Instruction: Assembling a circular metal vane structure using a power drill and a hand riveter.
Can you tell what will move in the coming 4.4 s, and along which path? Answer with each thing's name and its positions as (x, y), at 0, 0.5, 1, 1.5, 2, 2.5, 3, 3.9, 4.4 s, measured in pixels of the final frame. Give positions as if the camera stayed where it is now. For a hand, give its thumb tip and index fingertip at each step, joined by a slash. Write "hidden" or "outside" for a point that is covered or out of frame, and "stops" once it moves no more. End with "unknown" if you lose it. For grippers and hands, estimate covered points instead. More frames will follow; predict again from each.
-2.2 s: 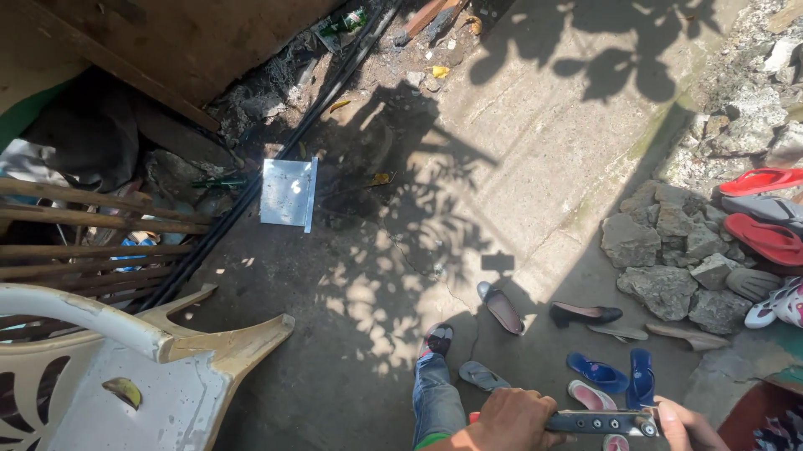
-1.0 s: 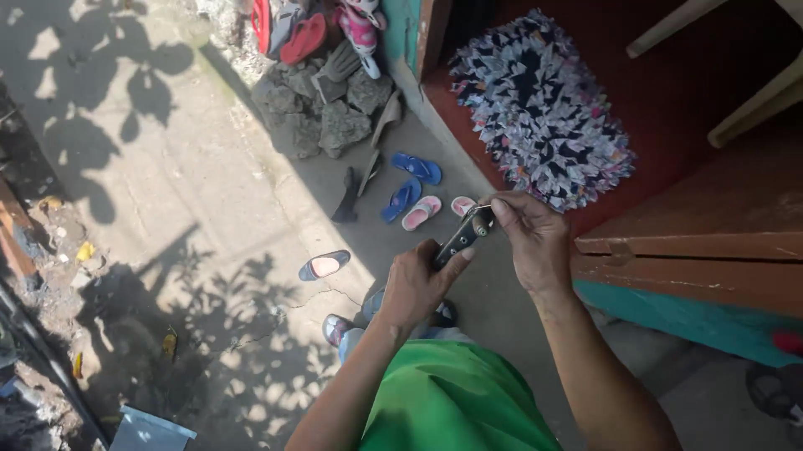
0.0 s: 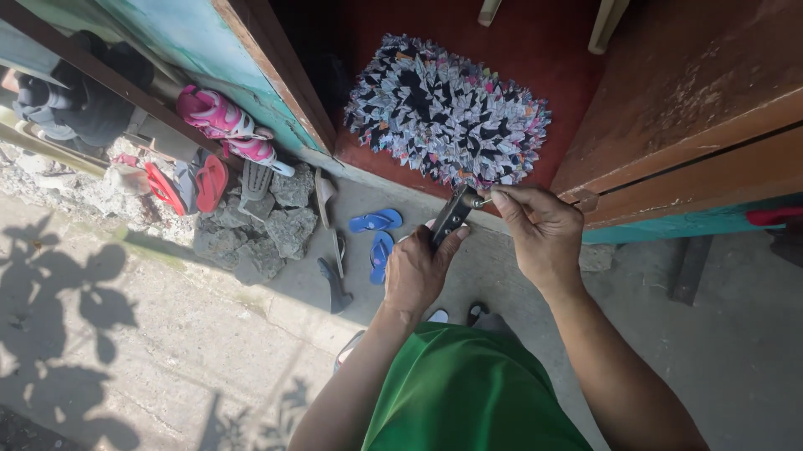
hand riveter with orange grips: (449, 218) (468, 219) (459, 233) (453, 234) (431, 234) (418, 238) (391, 234) (408, 264) (378, 299)
left hand: (465, 229)/(433, 249) (475, 237)/(449, 244) (448, 220)/(434, 240) (404, 178)/(417, 190) (391, 177)/(407, 184) (382, 190)/(389, 194) (351, 188)/(353, 183) (375, 217)/(378, 206) (360, 252)/(343, 224)
right hand: (497, 199)/(494, 187) (505, 218)/(511, 194) (469, 238)/(460, 234) (447, 248)/(447, 236) (426, 265)/(423, 249) (414, 268)/(412, 259) (388, 263)/(386, 254) (401, 289)/(400, 276) (379, 317)/(379, 309)

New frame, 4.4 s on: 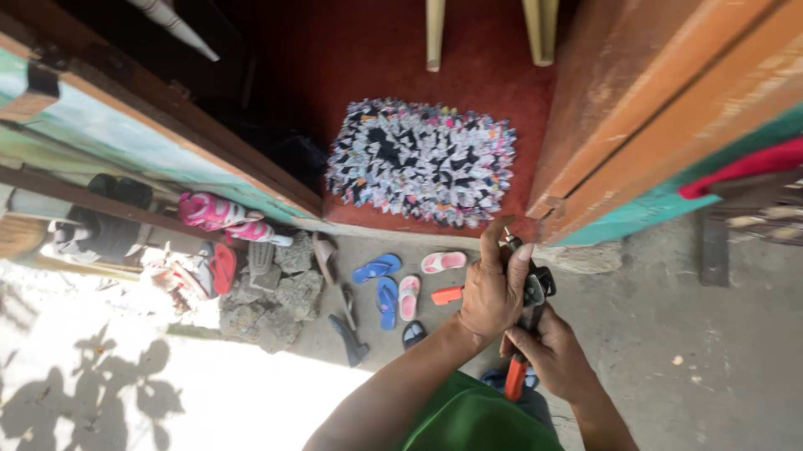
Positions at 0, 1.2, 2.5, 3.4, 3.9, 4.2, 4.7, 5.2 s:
left hand: (526, 250)/(503, 217) outside unknown
right hand: (514, 328)/(513, 319) outside unknown

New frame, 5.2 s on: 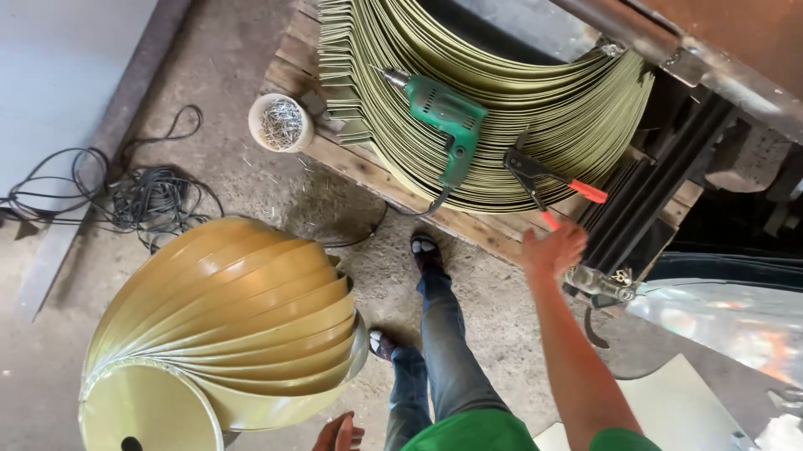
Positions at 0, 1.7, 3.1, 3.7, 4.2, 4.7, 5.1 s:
curved yellow metal vane: hidden (612, 222) outside outside outside outside outside
partly built yellow turbine vent: (220, 345) (220, 345) (220, 345) (220, 345) (251, 373) (257, 365) (260, 368)
left hand: (346, 418)/(350, 412) (370, 395)/(369, 388) outside outside outside outside outside
right hand: (532, 231)/(567, 223) (578, 226)/(577, 233) outside outside outside outside/(279, 444) outside/(259, 441)

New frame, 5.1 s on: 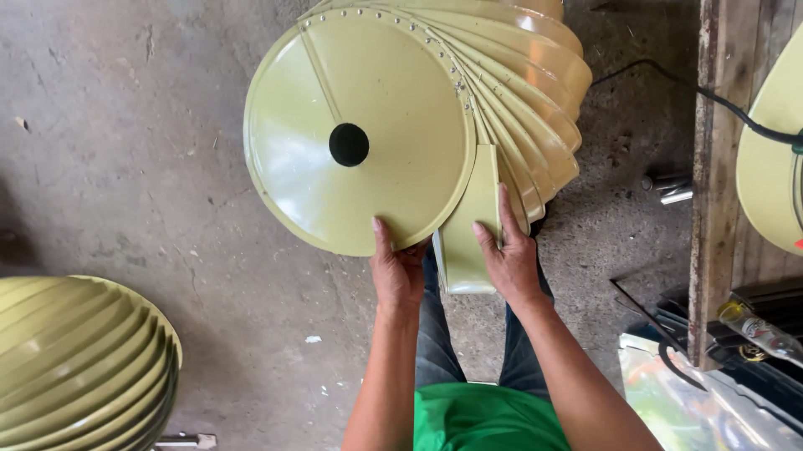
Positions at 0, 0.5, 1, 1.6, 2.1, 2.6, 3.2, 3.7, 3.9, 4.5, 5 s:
curved yellow metal vane: (472, 225) (475, 224) (469, 226) (464, 218) (462, 225) (465, 230) (470, 242) (470, 239) (469, 240) (474, 240) (478, 225)
partly built yellow turbine vent: (408, 125) (412, 130) (403, 127) (406, 137) (409, 145) (420, 133) (433, 118) (429, 113) (429, 114) (429, 115) (419, 117)
left hand: (375, 221)/(393, 204) (381, 220)/(400, 205) (412, 7)/outside (416, 26)/outside (419, 28)/outside unknown
right hand: (476, 227)/(508, 184) (475, 210)/(503, 169) (484, 211)/(499, 173) (477, 198)/(492, 165) (478, 196)/(493, 164) (477, 193)/(495, 158) (483, 192)/(505, 154) (484, 228)/(508, 193) (483, 229)/(506, 193) (488, 226)/(507, 191) (514, 235)/(538, 216)

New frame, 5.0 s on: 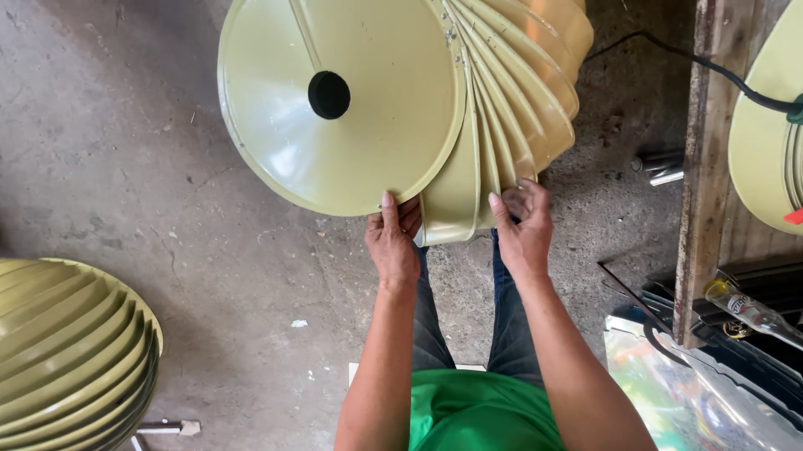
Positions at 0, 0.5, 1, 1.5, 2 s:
curved yellow metal vane: (454, 190) (454, 192) (453, 191) (455, 193) (440, 199)
right hand: (491, 200)/(516, 181) (429, 220)/(494, 165) (427, 225)/(496, 165) (430, 226)/(498, 163) (458, 217)/(491, 179)

